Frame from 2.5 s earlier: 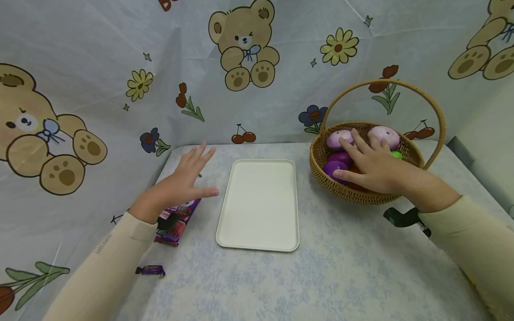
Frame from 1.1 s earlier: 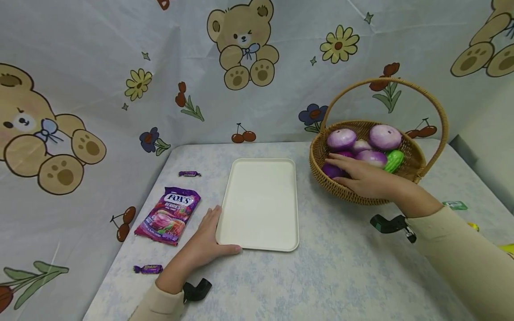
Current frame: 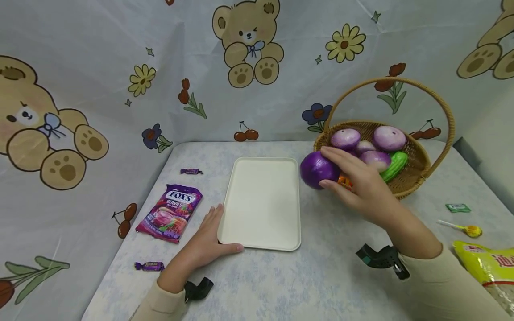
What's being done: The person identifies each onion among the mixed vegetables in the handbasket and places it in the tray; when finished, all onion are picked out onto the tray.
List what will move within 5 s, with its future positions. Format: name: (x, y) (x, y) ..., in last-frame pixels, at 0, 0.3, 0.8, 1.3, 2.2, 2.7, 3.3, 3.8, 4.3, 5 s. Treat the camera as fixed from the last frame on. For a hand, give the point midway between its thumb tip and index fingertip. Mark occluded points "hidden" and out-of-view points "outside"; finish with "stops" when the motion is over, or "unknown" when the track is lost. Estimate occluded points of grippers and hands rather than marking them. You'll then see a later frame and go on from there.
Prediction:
large dark purple onion: (318, 170) (289, 207) (285, 231) stops
pale purple and white onion: (376, 161) (376, 161) (376, 161) (376, 161) (376, 161) (376, 161) (376, 161) (371, 160) (372, 160) (349, 158)
right hand: (323, 170) (293, 205) (286, 223) (290, 218) (329, 178) (374, 139) (375, 141) (369, 156) (371, 158) (351, 159)

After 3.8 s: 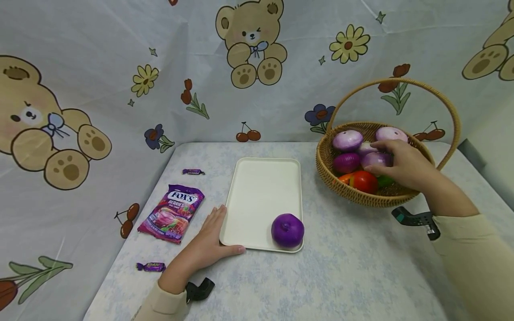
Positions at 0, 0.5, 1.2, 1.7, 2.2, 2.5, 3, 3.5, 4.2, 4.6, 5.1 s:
pale purple and white onion: (375, 161) (376, 161) (353, 159) (311, 177) (293, 194) (292, 199) (292, 204) stops
right hand: (373, 158) (375, 159) (355, 160) (315, 181) (294, 198) (291, 202) (292, 203) (292, 200) (325, 156) (361, 127) (378, 121)

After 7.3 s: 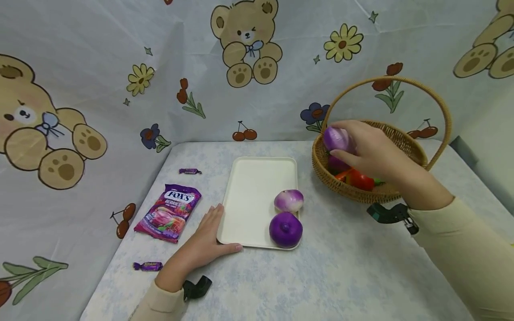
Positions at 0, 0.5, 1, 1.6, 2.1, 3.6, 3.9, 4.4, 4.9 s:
pale lilac onion: (337, 140) (282, 169) (284, 175) stops
right hand: (334, 141) (281, 169) (283, 174) (284, 173) (281, 173) (342, 129) (342, 132) (340, 135) (340, 139)

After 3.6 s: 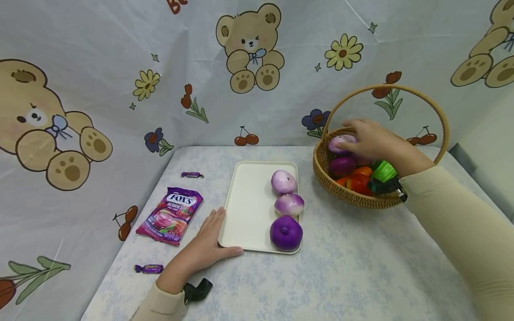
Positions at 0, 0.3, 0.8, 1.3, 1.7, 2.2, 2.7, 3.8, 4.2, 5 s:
pale lilac onion: (342, 144) (342, 144) (342, 144) (340, 145) (342, 143) (317, 152) (263, 204) (243, 231) (244, 228) (244, 226)
right hand: (342, 134) (343, 137) (340, 140) (341, 144) (341, 142) (319, 156) (264, 207) (245, 232) (247, 230) (264, 201)

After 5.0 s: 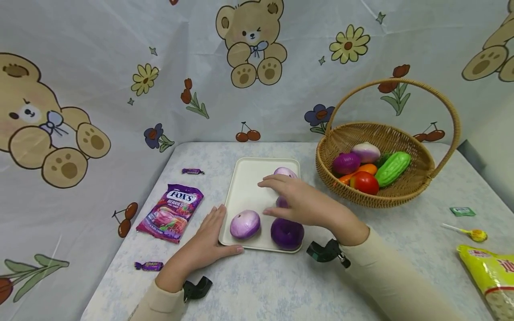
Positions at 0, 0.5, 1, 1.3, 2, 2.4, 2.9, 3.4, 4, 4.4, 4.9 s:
small magenta onion: (346, 163) (346, 163) (346, 163) (346, 163) (347, 164) (344, 163) (346, 164) (349, 151) (325, 144) (284, 165) (252, 191)
right hand: (265, 200) (315, 153) (346, 142) (348, 143) (346, 159) (346, 165) (347, 163) (352, 150) (329, 140) (290, 160) (256, 188)

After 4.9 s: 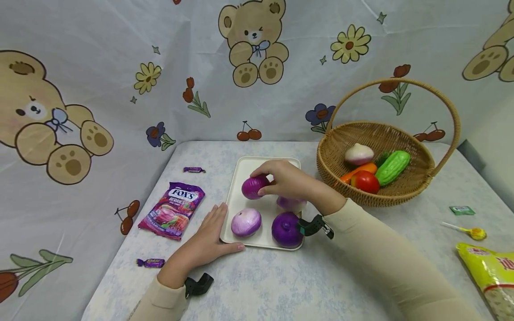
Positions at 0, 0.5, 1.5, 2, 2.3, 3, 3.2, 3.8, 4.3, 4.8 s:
small magenta onion: (255, 187) (253, 198) (250, 189) stops
white onion with purple base: (359, 155) (359, 155) (359, 155) (359, 155) (359, 155) (359, 155) (359, 155) (352, 155) (354, 151) (349, 149)
right hand: (257, 186) (255, 196) (281, 176) (327, 144) (348, 127) (356, 128) (354, 134) (350, 154) (352, 151) (342, 145)

